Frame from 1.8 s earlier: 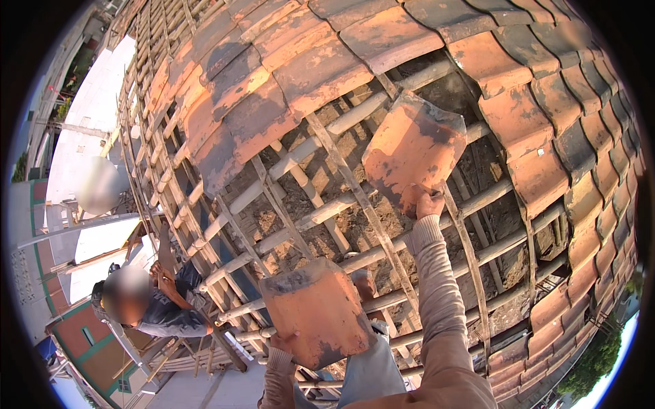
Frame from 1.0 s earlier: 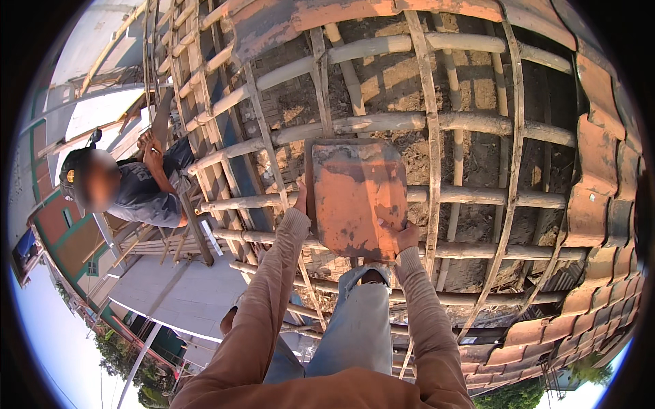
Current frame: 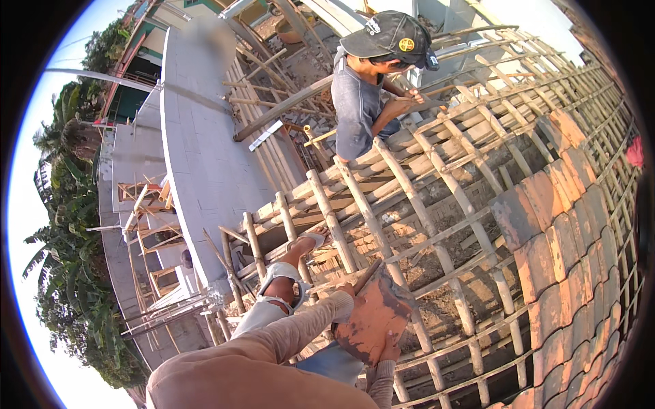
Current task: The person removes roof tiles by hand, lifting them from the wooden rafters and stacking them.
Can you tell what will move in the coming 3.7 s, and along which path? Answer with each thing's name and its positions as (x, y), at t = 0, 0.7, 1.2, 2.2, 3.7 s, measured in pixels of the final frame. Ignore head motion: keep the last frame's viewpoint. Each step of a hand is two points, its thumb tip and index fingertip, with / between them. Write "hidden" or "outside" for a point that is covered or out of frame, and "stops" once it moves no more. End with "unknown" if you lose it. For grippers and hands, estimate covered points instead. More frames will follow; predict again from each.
left hand: (366, 299)/(351, 290) (151, 135)/(155, 131) (274, 345)/(277, 341) (314, 258)/(313, 254) (344, 255)/(344, 248)
right hand: (389, 331)/(393, 336) (283, 99)/(302, 104) (416, 365)/(427, 364) (413, 349)/(415, 351) (381, 364)/(385, 362)

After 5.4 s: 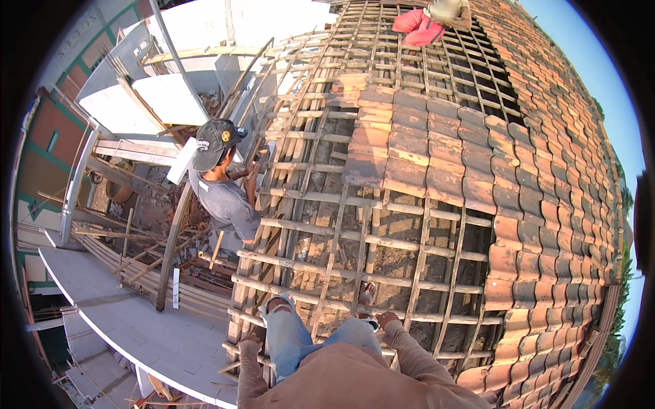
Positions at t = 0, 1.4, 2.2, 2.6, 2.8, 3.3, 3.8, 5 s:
left hand: (260, 342)/(258, 337) (257, 269)/(265, 272) (208, 251)/(210, 258) (216, 261)/(216, 269) (240, 250)/(241, 258) (242, 273)/(243, 280) (292, 276)/(294, 288) (325, 299)/(324, 304)
right hand: (378, 316)/(380, 317) (368, 344)/(372, 341) (330, 382)/(330, 383) (321, 383)/(317, 387) (317, 390)/(313, 391) (313, 399)/(311, 401) outside outside

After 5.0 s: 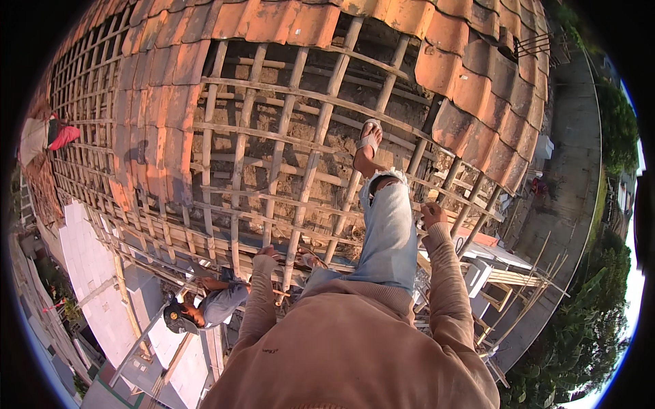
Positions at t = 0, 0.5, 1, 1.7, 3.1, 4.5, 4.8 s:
bright orange clay roof tile: (438, 72) (438, 72) (438, 72) (424, 44) (360, 90) (348, 137) (302, 232)
mottled grey-orange clay roof tile: (452, 128) (452, 128) (452, 128) (452, 128) (421, 106) (337, 152) (293, 213)
left hand: (265, 247)/(269, 247) (273, 167)/(280, 168) (302, 124)/(285, 125) (345, 66)/(339, 68) (333, 101)/(335, 105) (282, 189)/(281, 173) (241, 208)/(242, 197)
right hand: (423, 207)/(425, 206) (392, 129)/(394, 132) (421, 75)/(417, 81) (422, 67)/(420, 72) (420, 116)/(424, 121) (388, 190)/(403, 161) (327, 224)/(334, 217)

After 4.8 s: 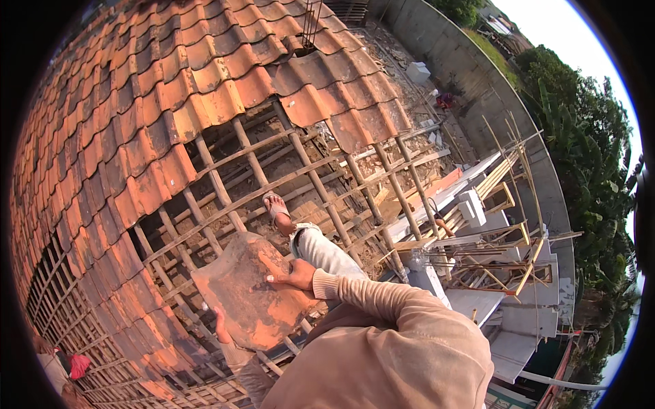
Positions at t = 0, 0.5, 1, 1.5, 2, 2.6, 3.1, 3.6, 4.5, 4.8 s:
bright orange clay roof tile: (251, 293) (265, 313) (284, 320) (281, 320) (273, 343) (283, 312) (286, 322) hidden hidden hidden
mottled grey-orange clay roof tile: (254, 290) (268, 311) (288, 320) (286, 319) (277, 342) (288, 307) (289, 323) hidden hidden hidden
left hand: (227, 311)/(225, 305) (254, 331)/(258, 327) (276, 339)/(280, 336) (264, 340)/(269, 338) (263, 364)/(268, 360) (276, 332)/(275, 329) (300, 347)/(296, 344) outside (371, 379)/(369, 379) (363, 406)/(359, 403)
right hand: (275, 280)/(286, 273) (277, 307)/(290, 295) (286, 311)/(299, 301) (287, 304)/(298, 297) (279, 329)/(282, 311) (294, 286)/(297, 287) (277, 307)/(284, 305) unknown

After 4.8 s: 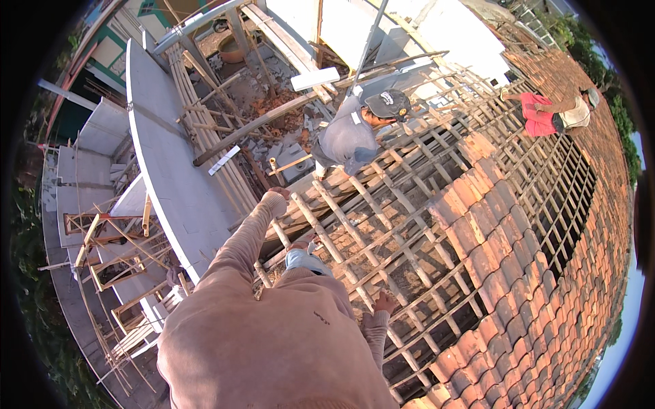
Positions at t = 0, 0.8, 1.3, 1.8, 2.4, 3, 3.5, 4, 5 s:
left hand: (286, 192)/(289, 191) (312, 216)/(312, 214) (298, 235)/(296, 234) (319, 212)/(317, 220) (329, 222)/(326, 225) (342, 213)/(340, 219) (324, 216)/(320, 216) (294, 224)/(291, 227) (276, 228)/(272, 230)
right hand: (380, 292)/(380, 296) (371, 315)/(369, 314) (365, 315)/(362, 315) (361, 320)/(356, 321) (369, 335)/(364, 337) (326, 368)/(318, 370) (319, 372)/(311, 368) (382, 322)/(382, 327) (377, 277)/(393, 285)

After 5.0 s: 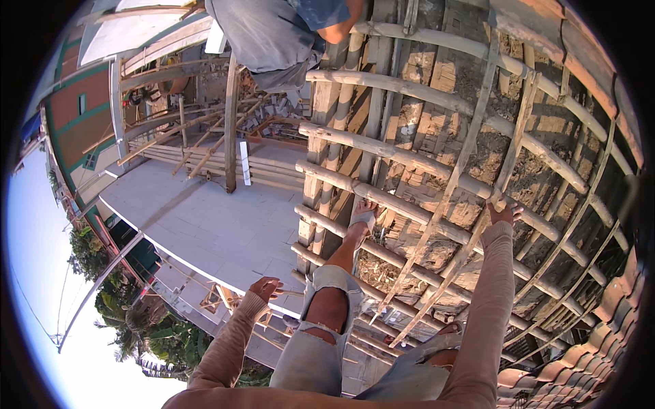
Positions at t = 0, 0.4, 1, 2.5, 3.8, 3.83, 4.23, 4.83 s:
dark grey clay roof tile: (527, 20) (527, 20) (527, 20) (527, 20) (527, 20) (527, 20) (533, 26) (520, 36)
left hand: (276, 283)/(279, 281) (277, 297)/(279, 296) (268, 236)/(270, 236) (259, 82)/(263, 94) (466, 2)/(448, 7) (478, 7)/(456, 10) (497, 26)/(478, 31) (477, 15)/(444, 16)
right hand: (486, 203)/(516, 202) (483, 204)/(506, 206) (485, 215)/(505, 209) (538, 105)/(551, 112) (585, 68)/(595, 87) (585, 67)/(594, 85) (558, 44)/(577, 66) (539, 65)/(533, 69)

